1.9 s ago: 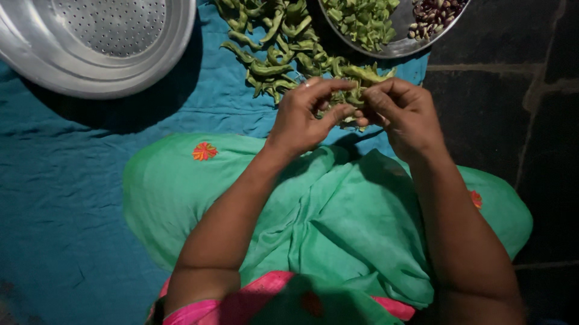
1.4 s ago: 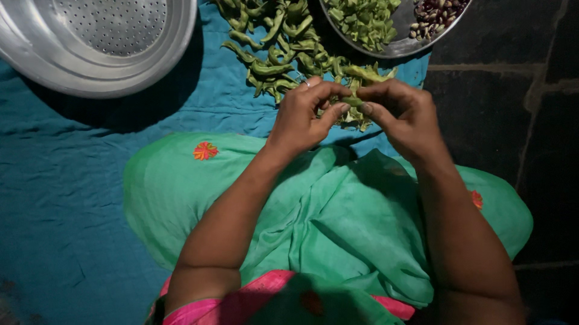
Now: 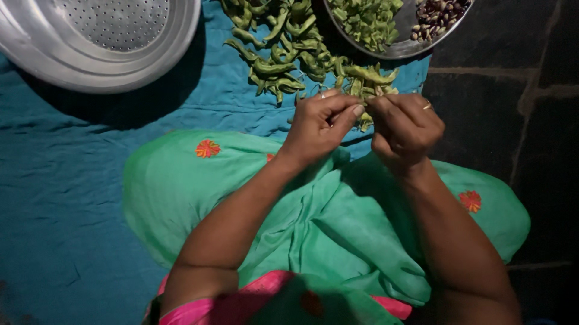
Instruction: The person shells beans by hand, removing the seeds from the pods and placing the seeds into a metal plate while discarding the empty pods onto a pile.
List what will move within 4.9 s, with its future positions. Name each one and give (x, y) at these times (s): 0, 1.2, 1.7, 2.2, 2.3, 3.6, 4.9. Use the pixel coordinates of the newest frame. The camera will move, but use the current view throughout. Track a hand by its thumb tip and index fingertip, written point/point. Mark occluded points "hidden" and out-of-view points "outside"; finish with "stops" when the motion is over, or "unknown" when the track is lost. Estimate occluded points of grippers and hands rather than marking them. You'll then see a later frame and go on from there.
green bean pod: (365, 105) (390, 97) (384, 106) (359, 104) (359, 104) (356, 118) (392, 94)
left hand: (359, 110)/(361, 104) (342, 93)/(349, 99) (347, 99)/(353, 102) (354, 116)/(351, 99) (351, 114)/(350, 104) (351, 118)/(346, 115) (320, 90)/(333, 94)
right hand: (377, 109)/(372, 97) (408, 95)/(399, 86) (399, 101)/(388, 90) (366, 105)/(364, 96) (365, 106)/(362, 94) (371, 119)/(357, 115) (409, 83)/(391, 83)

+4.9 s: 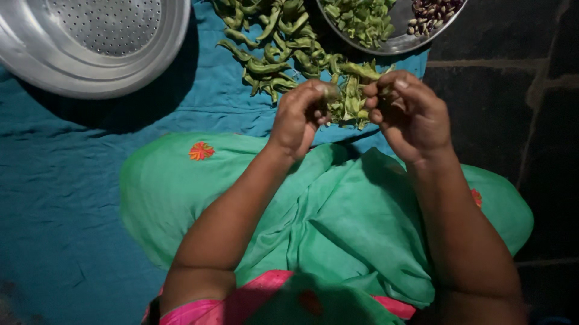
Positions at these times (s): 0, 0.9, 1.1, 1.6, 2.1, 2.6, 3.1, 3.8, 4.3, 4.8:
green bean pod: (387, 91) (344, 109) hidden hidden hidden hidden hidden hidden hidden hidden
green bean pod: hidden hidden hidden hidden hidden hidden hidden (310, 74) (319, 66) (328, 70)
left hand: (316, 89)/(328, 93) (303, 79)/(340, 73) (344, 110)/(361, 88) (360, 128)/(354, 76) (285, 66)/(297, 59) (247, 59)/(253, 40) (257, 67)/(253, 55) (308, 82)/(307, 53) (309, 77)/(306, 73) (319, 93)/(328, 77)
right hand: (404, 79)/(386, 80) (363, 91)/(340, 88) (355, 97)/(334, 95) (349, 105)/(331, 104) (447, 0)/outside (383, 31)/(371, 17) (360, 69)/(364, 56) (325, 101)/(314, 76) (328, 73)/(327, 62) (337, 80)/(327, 66)

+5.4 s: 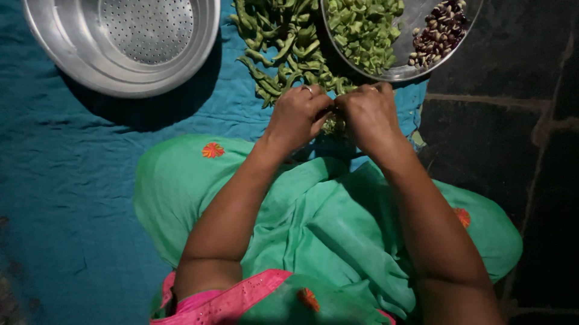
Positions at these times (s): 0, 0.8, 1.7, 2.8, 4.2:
green bean pod: (334, 105) (325, 91) (408, 47) (362, 81) (360, 78)
left hand: (330, 115)/(328, 105) (318, 87)/(317, 88) (318, 89)/(317, 89) (337, 93)/(335, 87) (338, 96)/(338, 94)
right hand: (344, 110)/(340, 111) (327, 100)/(328, 90) (424, 43)/(414, 38) (389, 70)/(386, 57) (365, 72)/(362, 77)

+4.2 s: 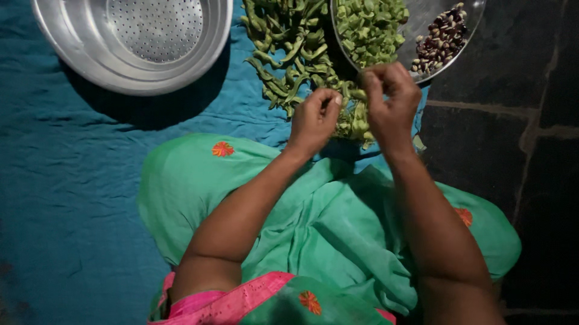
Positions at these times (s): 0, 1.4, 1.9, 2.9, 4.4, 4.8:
green bean pod: (361, 81) (363, 84) (362, 81) (351, 95) (341, 90) (337, 93)
left hand: (340, 99)/(339, 97) (475, 304)/(479, 271) (410, 182)/(399, 165) (346, 112)/(345, 91) (337, 98)/(332, 72) (338, 103)/(327, 81)
right hand: (366, 75)/(364, 80) (374, 66)/(367, 66) (371, 65)/(364, 65) (373, 74)/(369, 70) (345, 102)/(348, 92) (342, 106)/(342, 94)

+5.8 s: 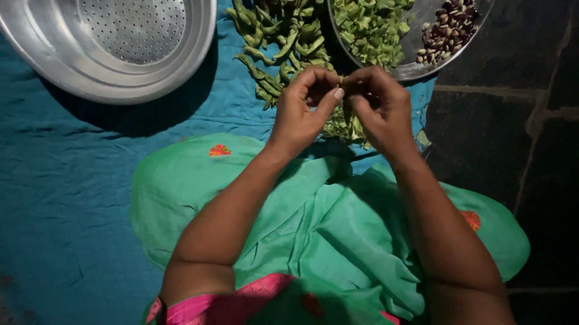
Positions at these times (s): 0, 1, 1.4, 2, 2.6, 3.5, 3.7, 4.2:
green bean pod: (341, 86) (337, 88) (334, 98) (330, 96) (328, 89) (333, 118) (333, 126) (316, 79)
pale bean seeds: hidden (336, 88) (341, 108) (321, 81) (324, 83) (339, 99) hidden hidden
left hand: (340, 93)/(336, 87) (337, 94)/(330, 76) (332, 93)/(323, 76) (325, 86)/(319, 73) (325, 87)/(318, 71) (336, 104)/(332, 71) (338, 107)/(333, 74) (314, 75)/(310, 55)
right hand: (355, 95)/(351, 83) (349, 93)/(347, 79) (350, 99)/(338, 94) (343, 102)/(339, 97) (352, 87)/(348, 80) (344, 100)/(341, 95) (342, 104)/(345, 98) (334, 106)/(332, 101)

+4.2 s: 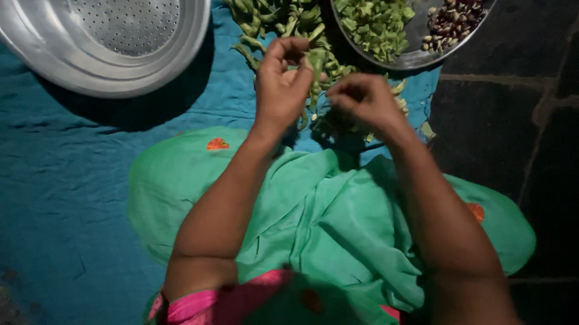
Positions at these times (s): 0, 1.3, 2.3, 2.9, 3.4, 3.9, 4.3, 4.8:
green bean pod: (316, 69) (328, 69) (343, 76) (360, 78) (348, 81) (342, 88) stops
left hand: (313, 65)/(310, 44) (324, 72)/(321, 55) (344, 90)/(334, 49) (341, 88)/(342, 73) (338, 88)/(345, 69) (345, 95)/(343, 77) (340, 96)/(335, 88) (341, 91)/(338, 85)
right hand: (335, 97)/(332, 92) (474, 36)/(474, 13) (349, 83)/(359, 53) (352, 82)/(355, 67) (356, 86)/(347, 73) (354, 92)/(348, 80) (353, 102)/(340, 86) (351, 90)/(347, 80)

